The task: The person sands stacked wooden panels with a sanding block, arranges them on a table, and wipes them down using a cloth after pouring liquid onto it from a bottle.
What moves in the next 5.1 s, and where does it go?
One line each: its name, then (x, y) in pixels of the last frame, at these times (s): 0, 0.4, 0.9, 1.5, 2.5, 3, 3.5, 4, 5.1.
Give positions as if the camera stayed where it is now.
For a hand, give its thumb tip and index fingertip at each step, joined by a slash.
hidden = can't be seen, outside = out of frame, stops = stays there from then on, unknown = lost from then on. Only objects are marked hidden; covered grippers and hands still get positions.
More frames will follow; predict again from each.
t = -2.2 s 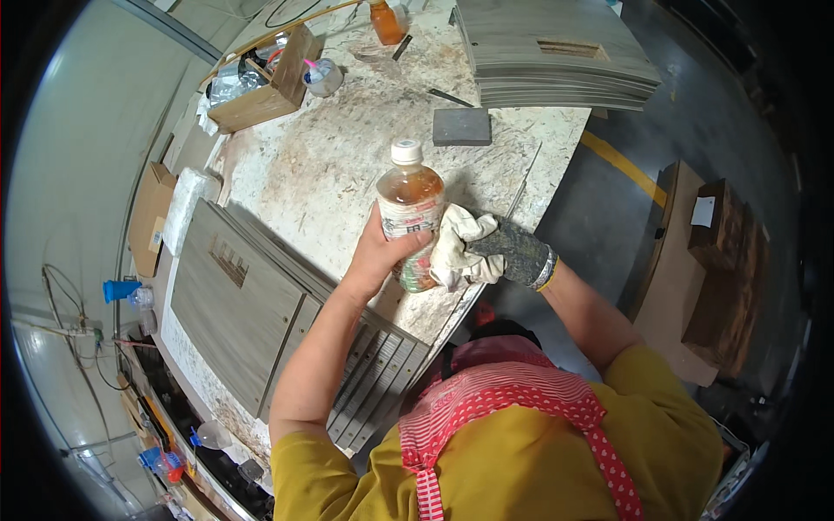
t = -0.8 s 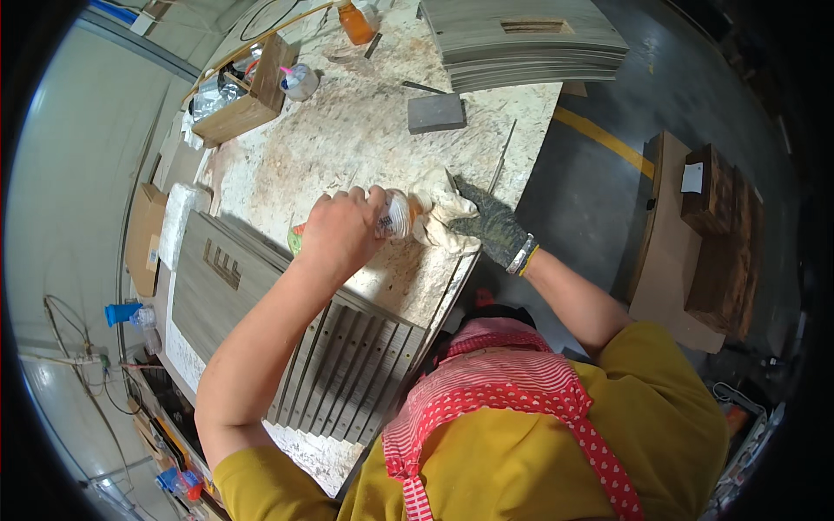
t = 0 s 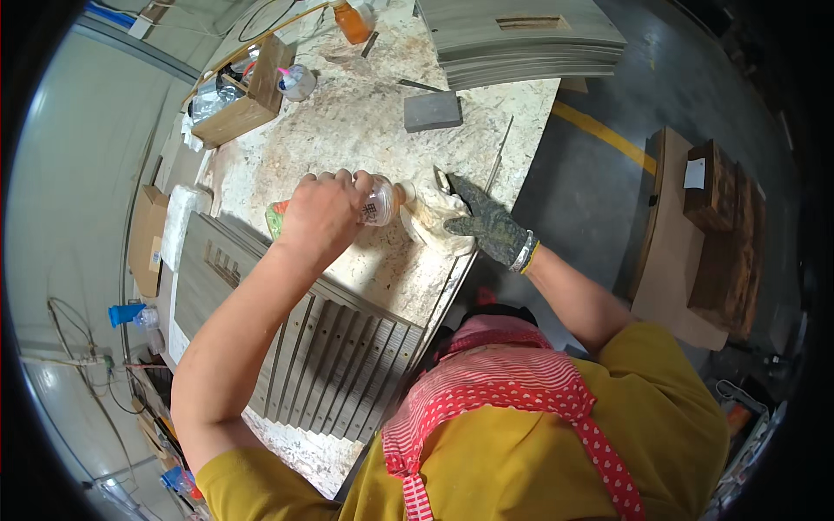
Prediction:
plastic bottle of amber liquid with white cap: (341, 210) (372, 209) (342, 100) (347, 109) (347, 109) (347, 109) (347, 109) (347, 109) hidden
white wiping cloth: (437, 214) (450, 212) (456, 209) (457, 229) (258, 390) (291, 353) (285, 381) (320, 399) (377, 339)
left hand: (357, 220)/(356, 186) (379, 228)/(377, 187) (366, 107)/(338, 87) (219, 320)/(202, 300) (241, 340)/(228, 319) stops
right hand: (445, 227)/(450, 177) (460, 206)/(450, 176) (485, 211)/(460, 171) (482, 216)/(453, 202) (275, 408)/(266, 395) (296, 364)/(295, 353) (298, 402)/(282, 392) (328, 397)/(320, 388) (382, 358)/(370, 342)

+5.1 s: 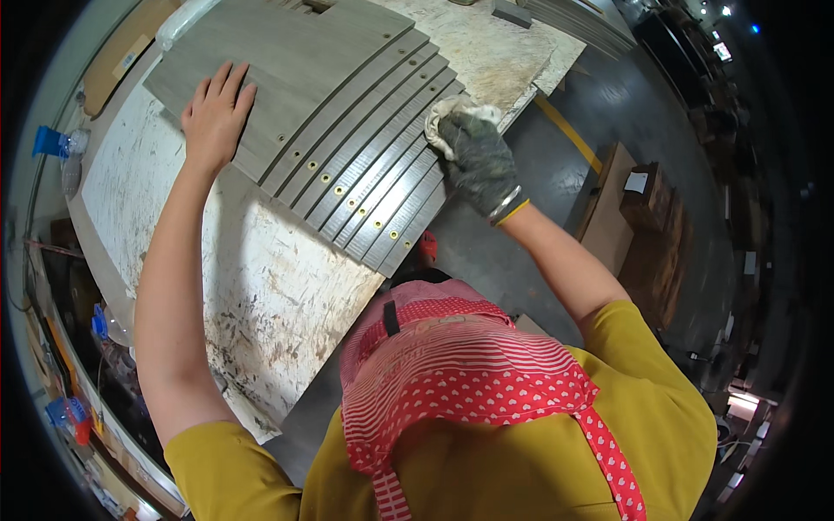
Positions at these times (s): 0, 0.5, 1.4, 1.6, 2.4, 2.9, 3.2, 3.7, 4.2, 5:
white wiping cloth: (452, 122) (378, 194) (407, 175) (406, 190) (470, 118) (488, 116) (514, 102) (493, 111) (475, 142) (444, 175)
right hand: (443, 153)/(440, 128) (378, 220)/(380, 202) (401, 213)/(398, 192) (413, 215)/(401, 201) (464, 153)/(455, 125) (487, 131)/(475, 116) (507, 118)/(501, 100) (482, 141)/(471, 123) (456, 173)/(453, 159) (423, 218)/(418, 198)

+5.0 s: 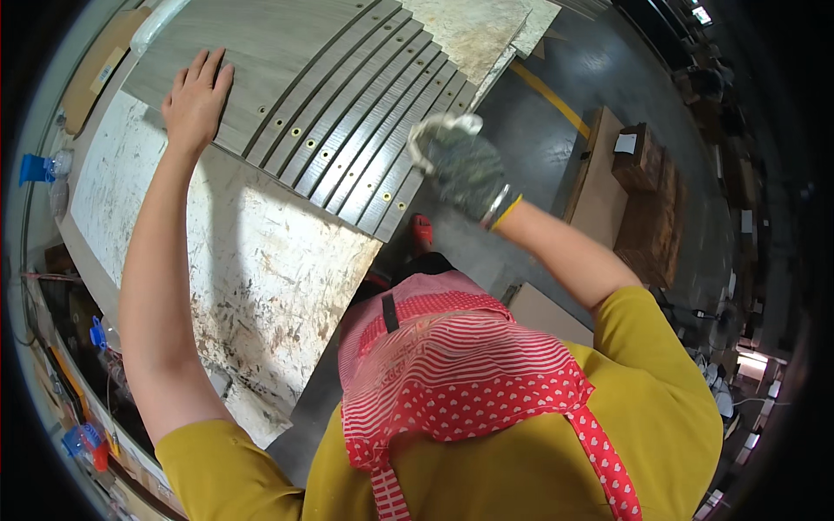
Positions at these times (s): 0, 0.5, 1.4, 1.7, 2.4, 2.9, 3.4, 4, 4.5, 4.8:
white wiping cloth: (435, 135) (381, 235) (386, 215) (389, 208) (427, 153) (465, 106) (382, 240) (357, 235) (441, 153) (467, 121)
right hand: (418, 181)/(411, 161) (381, 264)/(375, 235) (392, 245)/(367, 226) (398, 248)/(377, 229) (437, 146)/(423, 143) (448, 126)/(449, 114) (367, 260)/(349, 243) (361, 258)/(353, 243) (423, 173)/(415, 168) (475, 101)/(485, 110)

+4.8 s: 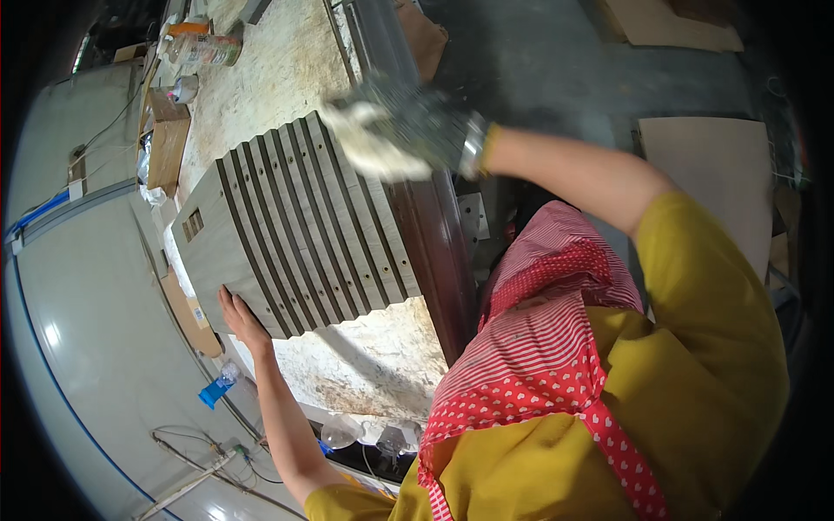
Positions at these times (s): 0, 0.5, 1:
white wiping cloth: (369, 143) (329, 230) (324, 292)
right hand: (355, 116)/(362, 121) (310, 239)/(332, 248) (306, 301)/(312, 286)

